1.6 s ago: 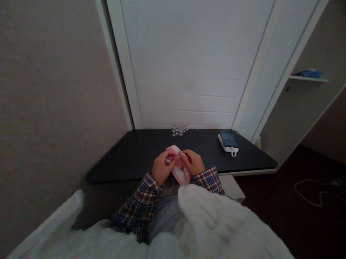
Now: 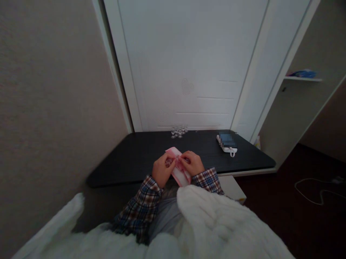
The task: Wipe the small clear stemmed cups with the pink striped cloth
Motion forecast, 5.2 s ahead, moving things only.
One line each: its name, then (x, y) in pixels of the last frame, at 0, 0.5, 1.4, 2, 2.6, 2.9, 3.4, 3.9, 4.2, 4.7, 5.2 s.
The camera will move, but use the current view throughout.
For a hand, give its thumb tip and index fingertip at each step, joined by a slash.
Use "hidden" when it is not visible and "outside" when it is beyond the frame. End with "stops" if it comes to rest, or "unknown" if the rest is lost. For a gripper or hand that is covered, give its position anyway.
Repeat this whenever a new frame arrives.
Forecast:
small clear stemmed cup: (176, 160) (176, 161) (175, 161) (175, 160) (179, 155) (177, 153) stops
left hand: (176, 160)/(175, 160) (178, 162)/(179, 161) (177, 162)/(174, 162) (178, 160)/(174, 158) (176, 155)/(174, 154) (175, 154)/(172, 152) (172, 153)/(171, 150) (176, 154)/(175, 153) stops
right hand: (180, 158)/(180, 161) (181, 158)/(180, 160) (181, 158)/(181, 159) (182, 157)/(180, 159) (184, 154)/(183, 156) (181, 152)/(179, 153) (177, 145)/(174, 144) (181, 150)/(178, 150) (182, 149)/(179, 150) (183, 150)/(180, 148) (183, 152)/(184, 149)

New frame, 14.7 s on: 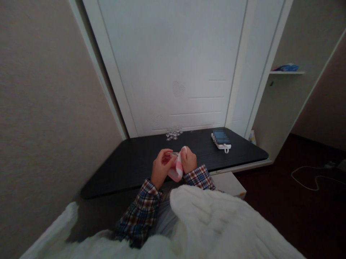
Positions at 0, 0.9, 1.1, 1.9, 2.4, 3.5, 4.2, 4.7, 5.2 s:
small clear stemmed cup: (175, 155) (174, 158) (173, 158) (174, 158) (171, 160) (170, 158) (171, 160) (170, 161) (168, 160)
right hand: (184, 148)/(181, 154) (183, 149)/(180, 156) (182, 150)/(179, 156) (181, 150)/(178, 156) (178, 152)/(176, 159) (177, 152)/(176, 156) (180, 152)/(179, 159) (177, 153)/(177, 160) (180, 150)/(176, 148)

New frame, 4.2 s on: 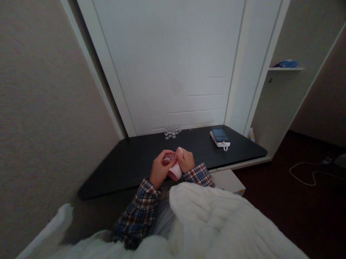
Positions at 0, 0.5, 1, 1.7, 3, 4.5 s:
small clear stemmed cup: (170, 159) (169, 159) (167, 159) (165, 157) (166, 155) (163, 153)
left hand: (176, 159)/(175, 155) (176, 159)/(174, 156) (174, 158)/(172, 155) (172, 156)/(169, 155) (173, 157)/(170, 151) (160, 152)/(161, 151)
right hand: (178, 151)/(178, 158) (176, 151)/(176, 158) (178, 149)/(175, 146) (172, 156)/(169, 153) (171, 158)/(173, 154) (179, 149)/(176, 151)

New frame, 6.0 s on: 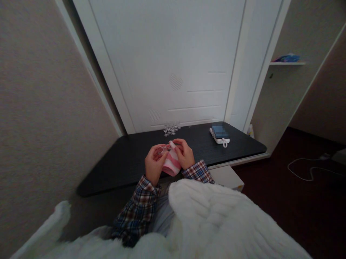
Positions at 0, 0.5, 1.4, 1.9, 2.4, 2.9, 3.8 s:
left hand: (169, 153)/(164, 146) (171, 154)/(168, 146) (168, 152)/(163, 147) (166, 151)/(167, 148) (169, 154)/(169, 148) (171, 153)/(167, 148) (171, 153)/(171, 148)
right hand: (176, 148)/(174, 141) (173, 151)/(171, 146) (177, 146)/(176, 142) (173, 151)/(171, 147) (174, 149)/(173, 149) (179, 145)/(178, 145) (179, 145)/(178, 146)

